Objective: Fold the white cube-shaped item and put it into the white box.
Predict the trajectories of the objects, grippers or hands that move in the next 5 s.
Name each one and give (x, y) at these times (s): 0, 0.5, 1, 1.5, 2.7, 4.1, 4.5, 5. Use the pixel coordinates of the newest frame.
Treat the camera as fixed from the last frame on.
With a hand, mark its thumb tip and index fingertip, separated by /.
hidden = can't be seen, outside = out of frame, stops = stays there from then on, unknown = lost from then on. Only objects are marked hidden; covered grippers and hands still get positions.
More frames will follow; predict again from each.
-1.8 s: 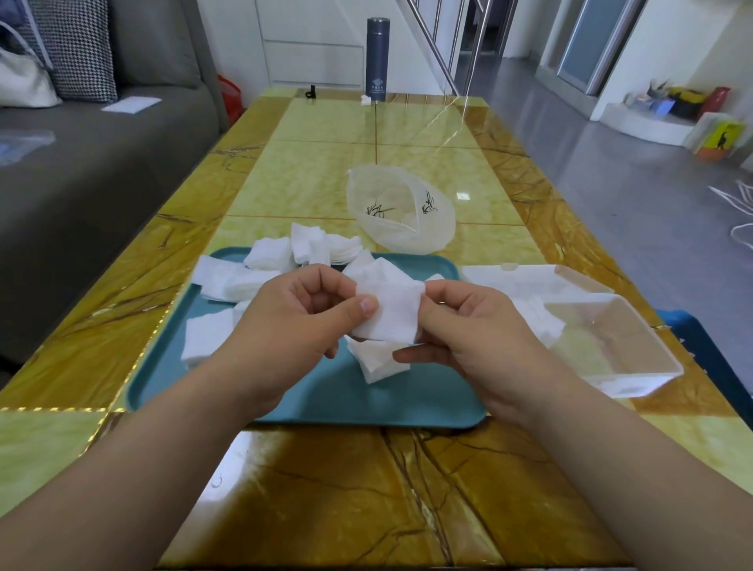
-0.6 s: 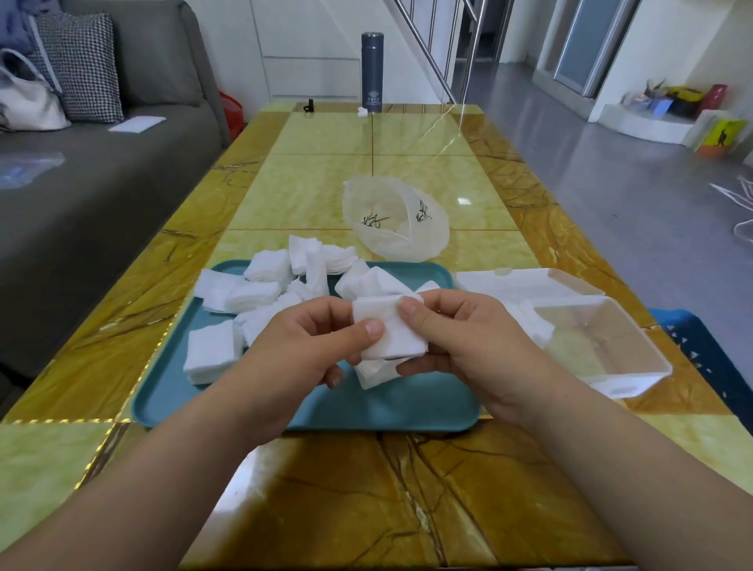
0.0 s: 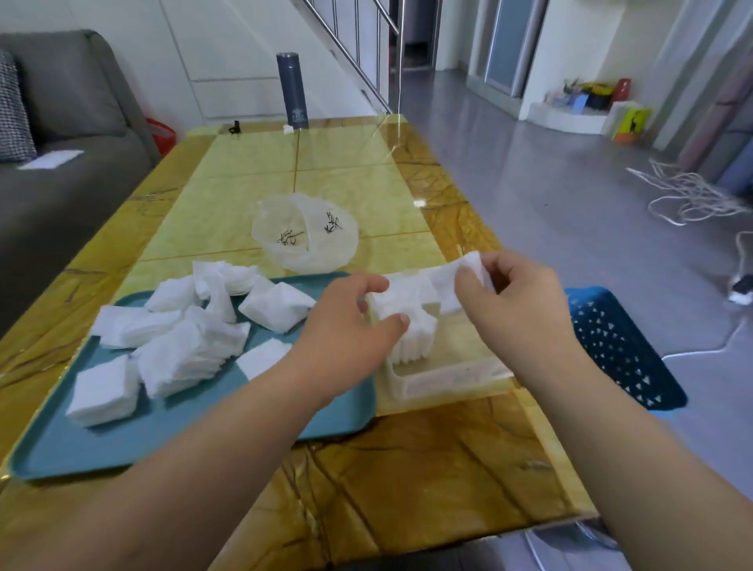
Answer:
white cotton pad stack: (456, 280) (437, 303) hidden hidden hidden hidden hidden hidden
white cotton pad stack: (265, 359) (265, 359) (265, 359) (266, 372) (257, 357) (268, 359) (262, 355) (252, 344)
left hand: (405, 310)/(391, 280) (421, 353)/(410, 314) (394, 341)/(390, 317) (271, 372)/(261, 334) (249, 356)/(262, 331) (252, 386)/(255, 366) (259, 371)/(261, 352) (259, 356)/(249, 351)
right hand: (467, 273)/(474, 291) (449, 307)/(457, 322) (445, 312)/(434, 288) (299, 360)/(293, 353) (279, 345)/(270, 325) (301, 335)/(304, 318) (285, 345)/(283, 325) (264, 376)/(270, 326)

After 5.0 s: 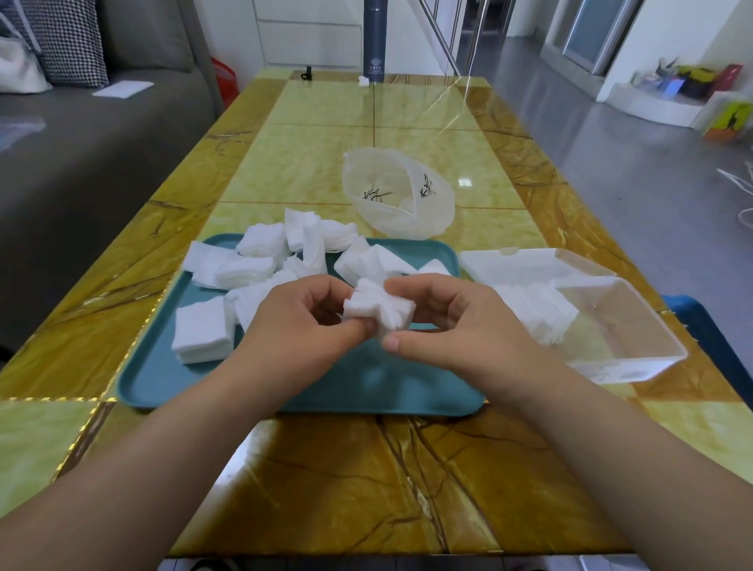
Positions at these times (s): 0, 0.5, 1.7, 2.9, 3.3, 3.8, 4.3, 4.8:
white cotton pad stack: (379, 306) (384, 334) (478, 294) (577, 311) (599, 311) hidden hidden hidden
white cotton pad stack: (433, 270) (433, 270) (433, 270) (433, 270) (433, 270) (442, 297) (398, 363) (377, 327)
left hand: (376, 319)/(364, 312) (382, 347)/(376, 337) (462, 315)/(465, 293) (550, 336)/(547, 305) (547, 330)/(547, 299) (437, 322)/(432, 312) (406, 362)/(396, 315) (379, 321)/(373, 313)
right hand: (389, 342)/(389, 289) (410, 335)/(392, 296) (474, 312)/(480, 278) (598, 311)/(585, 302) (595, 317)/(621, 322) (523, 300)/(494, 275) (432, 330)/(407, 307) (394, 315)/(381, 310)

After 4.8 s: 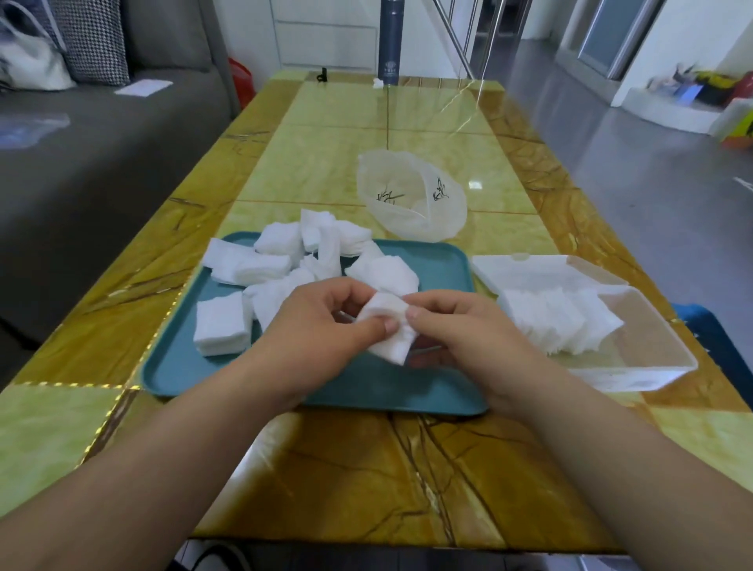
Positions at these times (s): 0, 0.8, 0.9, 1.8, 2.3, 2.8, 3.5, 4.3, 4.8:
white cotton pad stack: (389, 326) (398, 310) (401, 313) (411, 315) (406, 322) (407, 322) (433, 307) (437, 302) (405, 296)
white cotton pad stack: (384, 273) (384, 273) (384, 273) (384, 273) (384, 273) (384, 273) (396, 346) (378, 320) hidden
left hand: (393, 320)/(387, 313) (381, 298)/(373, 298) (381, 299)/(375, 297) (402, 308)/(406, 273) (402, 337)/(399, 315) (399, 324)/(410, 304) (388, 334)/(394, 328) (378, 323)/(384, 319) (394, 323)/(390, 315)
right hand: (407, 315)/(394, 310) (392, 322)/(395, 281) (402, 314)/(400, 287) (425, 307)/(406, 304) (423, 321)/(408, 303) (417, 326)/(414, 285) (444, 301)/(442, 292) (448, 297)/(441, 288) (419, 314)/(405, 297)

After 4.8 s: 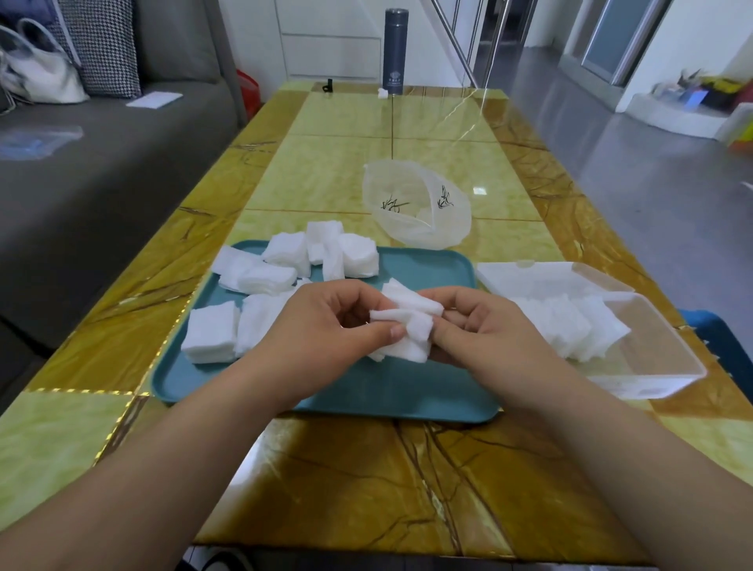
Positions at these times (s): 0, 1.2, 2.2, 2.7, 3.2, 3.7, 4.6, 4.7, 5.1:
white cotton pad stack: (411, 304) (415, 335) (441, 307) (407, 319) (408, 326) (408, 344) (567, 286) (618, 284) (661, 305)
white cotton pad stack: hidden (381, 303) (389, 338) (387, 330) (385, 323) (384, 316) stops
left hand: (399, 330)/(396, 322) (410, 340)/(406, 335) (376, 319)/(381, 316) (401, 336)/(389, 305) (405, 341)/(397, 297) (411, 366)/(390, 353) (568, 299)/(568, 288) (587, 294)/(598, 281) (596, 356)/(592, 321)
right hand: (424, 321)/(410, 304) (434, 333)/(411, 316) (451, 312)/(455, 298) (423, 326)/(410, 305) (406, 365)/(408, 319) (436, 345)/(422, 315) (573, 300)/(559, 296) (631, 285)/(619, 291) (662, 310)/(678, 315)

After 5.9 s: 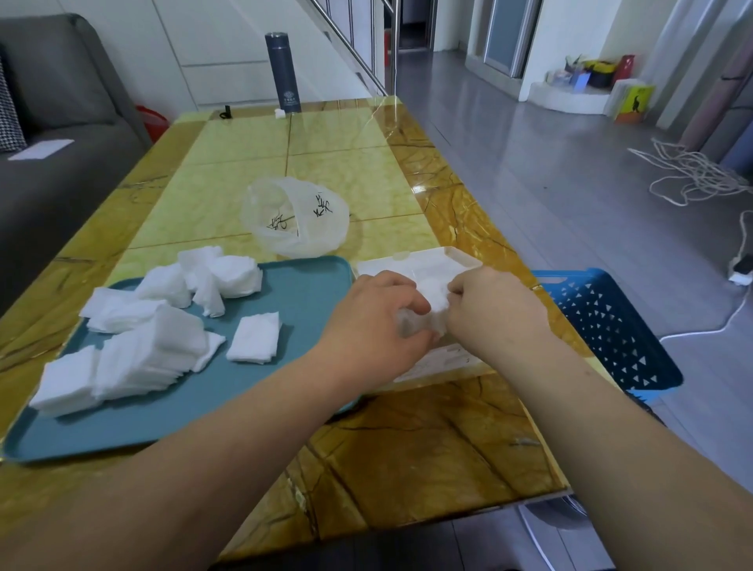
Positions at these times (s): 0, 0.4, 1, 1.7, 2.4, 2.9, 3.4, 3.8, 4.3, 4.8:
white cotton pad stack: (255, 337) (255, 337) (256, 347) (243, 334) (259, 327) (258, 326) (266, 336) (272, 334) (260, 331) (261, 340)
left hand: (435, 328)/(430, 308) (318, 338)/(320, 312) (266, 356)/(246, 322) (235, 343)/(236, 330) (235, 344)/(247, 319) (230, 314)/(245, 328) (239, 335)/(234, 318) (232, 330)/(236, 311) (229, 323)/(223, 298) (238, 331)/(240, 328)
right hand: (468, 306)/(469, 316) (371, 284)/(369, 289) (271, 339)/(269, 321) (262, 331)/(250, 301) (270, 318)/(268, 306) (268, 321)/(270, 294) (248, 324)/(254, 312) (265, 337)/(254, 313) (264, 292)/(252, 296) (275, 294)/(245, 325)

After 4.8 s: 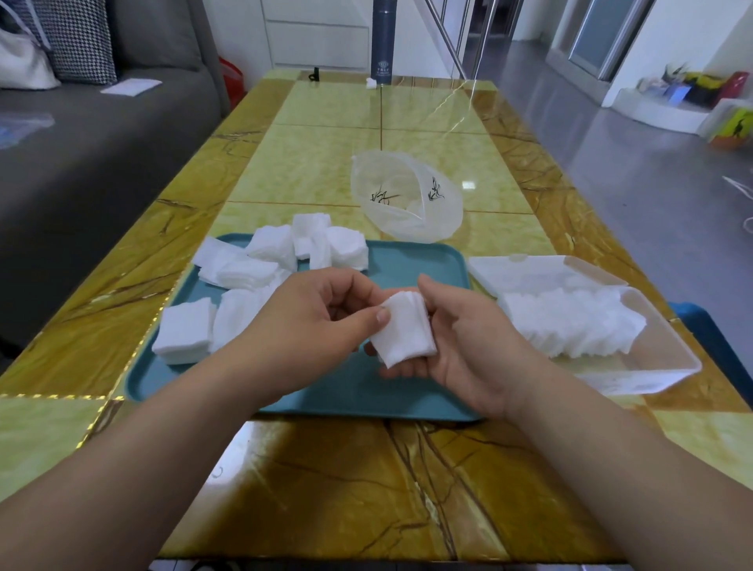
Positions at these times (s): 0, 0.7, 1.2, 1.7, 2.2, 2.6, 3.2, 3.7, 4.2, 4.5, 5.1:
white cotton pad stack: (402, 328) (398, 341) (384, 333) (373, 331) (346, 305) (402, 299) (419, 309) (423, 304) (415, 306) (401, 315) (397, 323)
square white cotton pad stack: (185, 331) (185, 331) (185, 331) (185, 331) (156, 335) (222, 328) (233, 316) stops
large fanned cotton pad stack: (239, 314) (239, 314) (239, 314) (239, 314) (249, 317) (324, 309) (318, 290) (256, 263) stops
thin white cotton pads: hidden hidden hidden hidden hidden hidden hidden (378, 278) (371, 278) (396, 326) (397, 324)
left hand: (381, 315)/(386, 312) (397, 345)/(395, 319) (379, 347)/(371, 327) (367, 339)/(361, 342) (297, 342)/(252, 269) (342, 329)/(332, 267) (345, 309)/(363, 281) (361, 269)/(371, 260) (358, 286)/(370, 274) (384, 331)/(379, 310) (389, 332)/(380, 295)
right hand: (419, 280)/(374, 307) (395, 358)/(377, 282) (410, 330)/(405, 295) (377, 343)/(379, 302) (347, 313)/(360, 322) (404, 302)/(412, 311) (426, 309)/(424, 317) (412, 304)/(409, 306) (411, 303)/(408, 304) (413, 325)/(401, 305) (399, 368)/(398, 317)

